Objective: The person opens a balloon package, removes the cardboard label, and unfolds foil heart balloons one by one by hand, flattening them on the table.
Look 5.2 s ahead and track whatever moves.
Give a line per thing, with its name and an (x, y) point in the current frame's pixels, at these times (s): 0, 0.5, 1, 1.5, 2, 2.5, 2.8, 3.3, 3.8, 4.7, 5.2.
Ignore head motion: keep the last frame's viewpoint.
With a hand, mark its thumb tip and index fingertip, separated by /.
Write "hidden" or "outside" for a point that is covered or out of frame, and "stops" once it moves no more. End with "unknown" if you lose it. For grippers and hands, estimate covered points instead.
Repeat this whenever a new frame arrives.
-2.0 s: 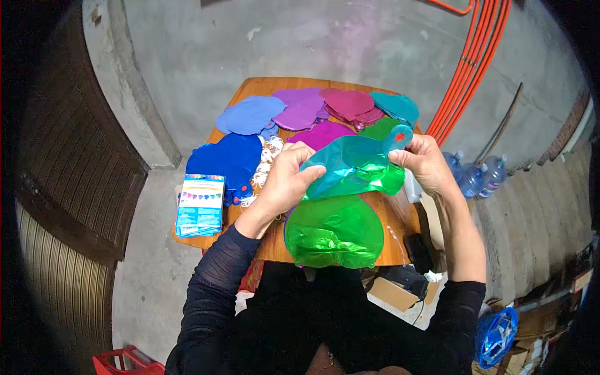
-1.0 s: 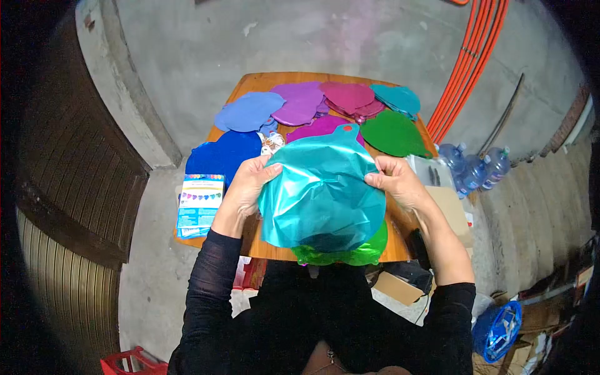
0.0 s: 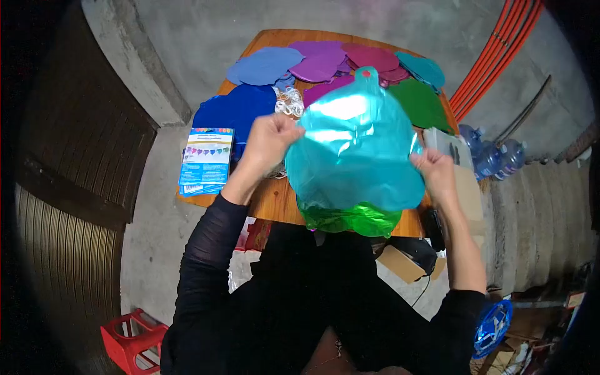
teal foil heart balloon: (354, 152) (350, 189) (350, 188) (351, 192) (358, 191) stops
left hand: (302, 131)/(294, 139) (312, 170)/(301, 171) (348, 194)/(350, 175) (344, 209)/(355, 178) (343, 208)/(353, 178) (342, 208)/(353, 175) (344, 195)/(352, 170) (345, 178)/(351, 171) (344, 180)/(352, 170) (345, 190)/(354, 175) (357, 79)/(359, 70)
right hand: (412, 155)/(418, 167) (392, 192)/(402, 195) (387, 193)/(398, 196) (391, 186)/(390, 189) (362, 216)/(344, 208) (380, 77)/(381, 77) (362, 66)/(370, 64) (365, 66)/(367, 65) (364, 63)/(370, 66) (370, 59)/(370, 62) (368, 58)/(368, 62)

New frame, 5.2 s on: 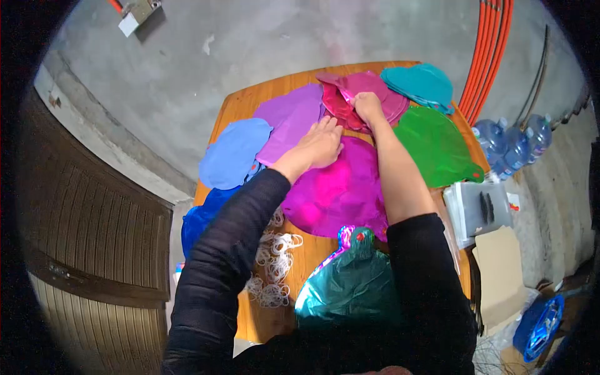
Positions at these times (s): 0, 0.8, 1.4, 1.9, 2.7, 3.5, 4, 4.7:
pink foil heart balloon: (358, 89) (447, 5) (457, 50) (430, 155) (486, 280) outside (425, 308) (368, 301)
left hand: (340, 145)/(340, 129) (362, 135)/(347, 117) (341, 81)/(331, 80) (349, 105)/(346, 109) (313, 356)/(310, 356) (300, 293)/(297, 293) (294, 300)/(288, 298) (313, 332)/(292, 316)
right hand: (350, 99)/(352, 102) outside (510, 51)/(507, 66) (499, 95)/(494, 113) (564, 246)/(560, 233) unknown

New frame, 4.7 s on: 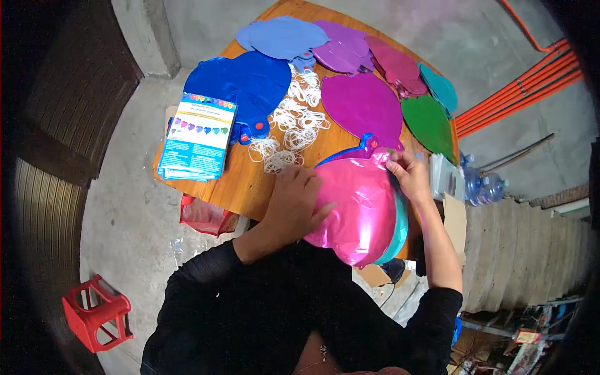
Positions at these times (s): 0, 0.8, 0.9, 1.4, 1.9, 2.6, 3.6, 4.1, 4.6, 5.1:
pink foil heart balloon: (354, 208) (345, 203) (346, 201) (347, 198) (334, 204) stops
purple foil heart balloon: (341, 50) (341, 50) (341, 50) (341, 50) (341, 50) (347, 50) (383, 28) (410, 53) (420, 64) (402, 65)
purple foil heart balloon: hidden hidden hidden hidden hidden hidden (354, 44) (364, 50) (375, 56) (375, 43)
left hand: (329, 207)/(320, 180) (340, 220)/(324, 178) (343, 217)/(326, 177) (352, 208)/(332, 168) (347, 143)/(330, 124) (312, 77)/(299, 69) (340, 19)/(341, 16) (404, 36)/(385, 30) (383, 47)/(386, 50) (372, 24)/(375, 37)
right hand: (388, 162)/(389, 159) (395, 221)/(402, 204) (400, 217)/(407, 200) (411, 201)/(416, 187) (356, 91)/(355, 90) (339, 62)/(343, 64) (421, 13)/(421, 12) (443, 30)/(439, 31) (467, 48)/(462, 46) (448, 47)/(439, 43)

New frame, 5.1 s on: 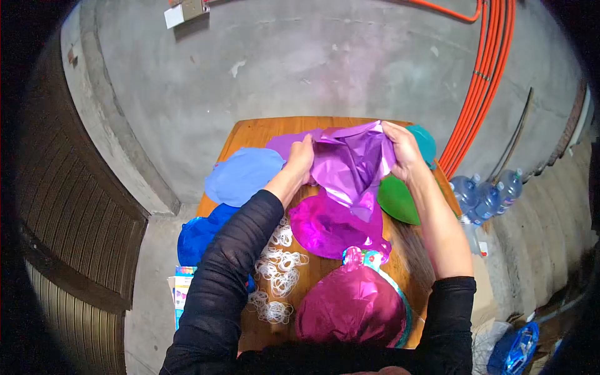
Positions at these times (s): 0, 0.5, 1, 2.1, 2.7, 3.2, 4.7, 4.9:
purple foil heart balloon: (352, 164) (365, 157) (409, 144) (413, 185) (356, 306) (348, 323) (334, 315) (334, 315)
purple foil heart balloon: (321, 150) (342, 142) (293, 144) (301, 153) stops
light blue foil heart balloon: (244, 175) (244, 175) (244, 175) (244, 175) (244, 175) (244, 175) (228, 178) (233, 175)
left hand: (308, 133)/(319, 143) (335, 163)/(339, 162) (260, 141)/(255, 130) (349, 168)/(377, 182) (322, 286)/(318, 287) (324, 292)/(309, 285) (280, 271)/(279, 267) (281, 270)/(280, 268)
right hand: (382, 122)/(372, 123) (399, 122)/(389, 122) (455, 133)/(448, 131) (484, 143)/(472, 142) (415, 311)/(416, 322) (407, 324)/(421, 326) (249, 195)/(252, 195) (246, 172)/(252, 172)

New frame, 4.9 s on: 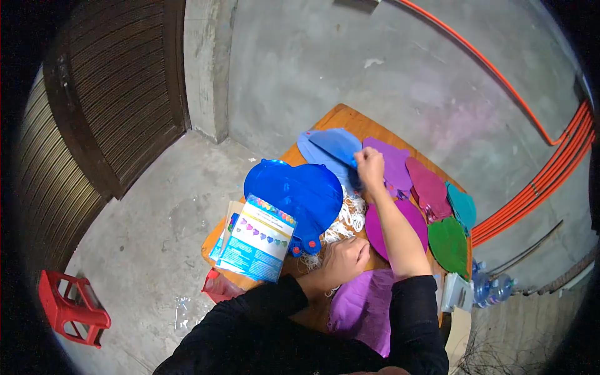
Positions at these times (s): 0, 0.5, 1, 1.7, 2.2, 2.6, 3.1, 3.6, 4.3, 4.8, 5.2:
teal foil heart balloon: (405, 332) (405, 332) (405, 332) (405, 332) (405, 332) (405, 332) (405, 332) (407, 305) (405, 299) hidden hidden
pink foil heart balloon: (347, 316) (347, 316) (347, 316) (347, 316) hidden hidden hidden hidden hidden hidden (320, 308)
purple foil heart balloon: (364, 307) (364, 307) (364, 307) (364, 307) (364, 307) (364, 307) (364, 307) (368, 275) (357, 271) (376, 274) (401, 263)
light blue foil heart balloon: (337, 147) (398, 162) (473, 276) (411, 335) (419, 333) (399, 322) (397, 321) (384, 313) (379, 312) (394, 312) (406, 312)
left hand: (364, 247)/(365, 245) (364, 240)/(362, 241) (371, 274)/(366, 267) (351, 306)/(346, 312) (380, 317)/(377, 323) (359, 302)/(358, 303) (348, 315)/(349, 297) (343, 322)/(346, 298) unknown
right hand: (357, 153)/(361, 156) (429, 149)/(430, 151) (513, 245)/(516, 236) (360, 348)/(359, 340) (369, 361)/(366, 349) (378, 358)/(383, 349) (413, 347)/(423, 344) (408, 321)/(417, 325) (408, 309)/(411, 306) (411, 316)/(408, 315) (425, 321)/(425, 314)

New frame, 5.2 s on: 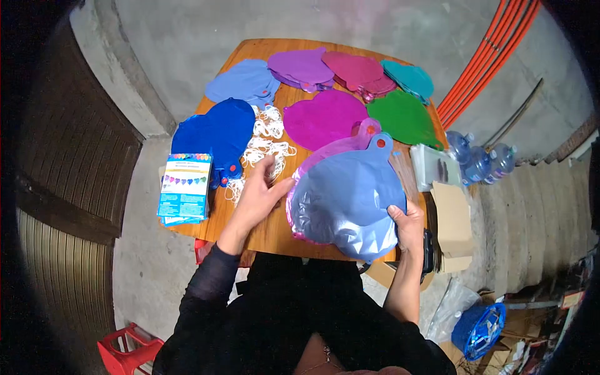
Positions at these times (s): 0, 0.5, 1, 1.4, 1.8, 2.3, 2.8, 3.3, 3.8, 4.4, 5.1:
pink foil heart balloon: (296, 231) (303, 248) (309, 252) (317, 239) (334, 263) hidden hidden hidden hidden hidden hidden
purple foil heart balloon: (328, 150) (322, 166) (326, 163) (354, 153) (304, 182) (345, 267) (360, 162) stops
light blue foil heart balloon: (351, 202) (345, 211) (342, 210) (340, 192) (349, 207) (355, 212) stops
left hand: (289, 182)/(274, 161) (314, 187)/(317, 183) (312, 191)/(317, 189) (303, 179)/(310, 173) (309, 207)/(313, 209) (296, 182)/(313, 149) (304, 189)/(315, 164) (316, 227)/(324, 181) (336, 275)/(346, 228) (349, 270)/(362, 224) (350, 274)/(371, 229)
right hand: (388, 207)/(386, 199) (390, 199)/(390, 193) (387, 195)/(384, 200) (412, 195)/(384, 201) (388, 213)/(386, 207) (396, 200)/(391, 196) (400, 186)/(405, 180) (414, 186)/(414, 179) (402, 168)/(395, 161) (392, 168)/(383, 162) (378, 172)/(381, 165)

